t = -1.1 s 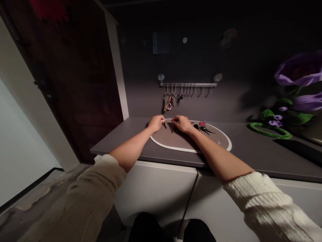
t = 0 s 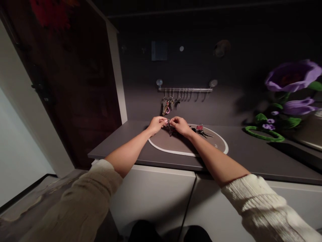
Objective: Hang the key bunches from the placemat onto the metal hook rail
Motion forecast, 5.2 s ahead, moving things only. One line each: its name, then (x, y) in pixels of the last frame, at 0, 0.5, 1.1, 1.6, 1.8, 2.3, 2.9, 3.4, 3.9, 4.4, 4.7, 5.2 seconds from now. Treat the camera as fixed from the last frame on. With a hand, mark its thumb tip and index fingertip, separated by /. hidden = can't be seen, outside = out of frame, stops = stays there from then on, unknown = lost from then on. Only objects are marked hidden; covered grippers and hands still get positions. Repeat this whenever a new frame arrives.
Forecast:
small bunch of metal keys: (169, 126) (170, 124) (177, 118) (185, 106) (184, 103) (181, 103) stops
left hand: (168, 121)/(168, 120) (167, 121)/(168, 120) (167, 124)/(168, 126) (167, 126)/(168, 128) (167, 126)/(168, 128) (167, 126)/(168, 128) (167, 126)/(168, 128) (167, 125)/(168, 127) (172, 125)/(173, 125) (176, 131)/(174, 132) (173, 130)/(172, 132) (173, 123)/(173, 126)
right hand: (170, 122)/(170, 123) (171, 118)/(173, 120) (179, 113)/(180, 115) (186, 100)/(187, 101) (186, 97)/(186, 98) (185, 98)/(185, 98) (183, 101)/(184, 101) (183, 105)/(185, 104) (183, 115)/(183, 115) (182, 126)/(182, 125) stops

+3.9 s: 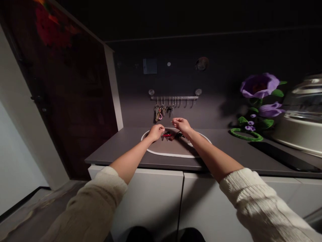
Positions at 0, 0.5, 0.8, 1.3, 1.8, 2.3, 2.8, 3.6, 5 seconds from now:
key bunch with red strap: (167, 136) (167, 136) (169, 136) (167, 135) (163, 131) (166, 129) (168, 129) (172, 124) (177, 112)
left hand: (164, 130)/(165, 130) (168, 135)/(166, 136) (166, 135)/(165, 136) (165, 128)/(164, 131) (162, 123)/(163, 123) (163, 121)/(166, 122) (167, 123)/(168, 122) (167, 126)/(166, 126) (163, 128)/(164, 130)
right hand: (173, 121)/(173, 120) (173, 130)/(172, 130) (173, 131)/(171, 131) (173, 130)/(171, 130) (171, 128)/(170, 129) (167, 126)/(166, 125) (167, 126)/(167, 126) (172, 120)/(172, 122) (176, 106)/(176, 106)

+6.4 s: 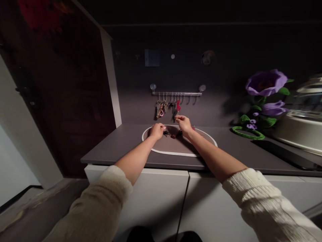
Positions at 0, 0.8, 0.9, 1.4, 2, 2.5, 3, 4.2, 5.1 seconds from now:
key bunch with black fob: (167, 133) (166, 133) (165, 132) (166, 129) (168, 128) (170, 127) (178, 118) (183, 107) (182, 107)
right hand: (176, 119)/(174, 117) (170, 130)/(167, 129) (169, 130)/(167, 129) (168, 127)/(167, 126) (169, 124)/(169, 125) (170, 122)/(171, 123) (179, 113)/(179, 115) (184, 101)/(184, 101) (182, 105)/(183, 105)

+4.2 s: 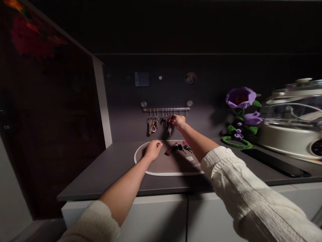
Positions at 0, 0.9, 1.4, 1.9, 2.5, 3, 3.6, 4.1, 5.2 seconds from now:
key bunch with brown leather tag: (173, 149) (173, 149) (173, 149) (173, 149) (177, 147) (175, 147) (173, 144) (173, 144) (175, 140)
left hand: (161, 144)/(163, 146) (161, 144)/(162, 146) (161, 145)/(163, 146) (171, 143)/(172, 143) (176, 144)/(175, 146) (174, 143)/(173, 146) (173, 137)/(174, 139) (172, 133)/(174, 136) (171, 130)/(173, 132)
right hand: (173, 115)/(174, 115) (173, 119)/(173, 119) (176, 124)/(176, 124) (179, 140)/(179, 138) (182, 142)/(178, 140) (181, 142)/(178, 141) (178, 140)/(177, 139) (177, 140)/(173, 135) (177, 135)/(176, 136)

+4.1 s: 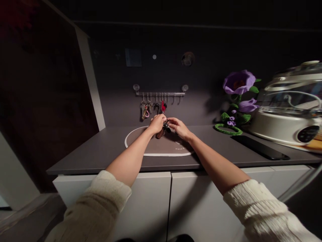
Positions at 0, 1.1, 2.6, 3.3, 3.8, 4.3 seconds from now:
key bunch with brown leather tag: (165, 128) (166, 124) hidden (170, 111) stops
left hand: (165, 118)/(167, 121) (164, 114)/(166, 117) (161, 118)/(161, 121) (161, 119)/(160, 122) (162, 121)/(162, 123) (168, 126)/(169, 128)

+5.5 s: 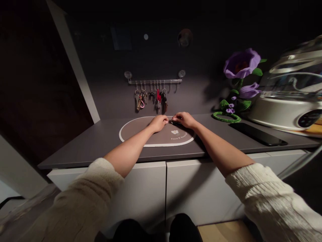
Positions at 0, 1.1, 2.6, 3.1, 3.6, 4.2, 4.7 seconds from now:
ring of black-headed keys: (172, 122) (170, 119) (168, 121) (172, 109) (172, 96) (170, 98) (170, 99)
left hand: (167, 122)/(169, 122) (167, 117)/(169, 118) (165, 113)/(167, 114) (164, 115)/(166, 117) stops
right hand: (173, 119)/(173, 121) (172, 112)/(174, 115) (170, 113)/(172, 114) (174, 99)/(177, 101) (175, 88)/(175, 88) (173, 91)/(175, 92) (173, 94)/(174, 93)

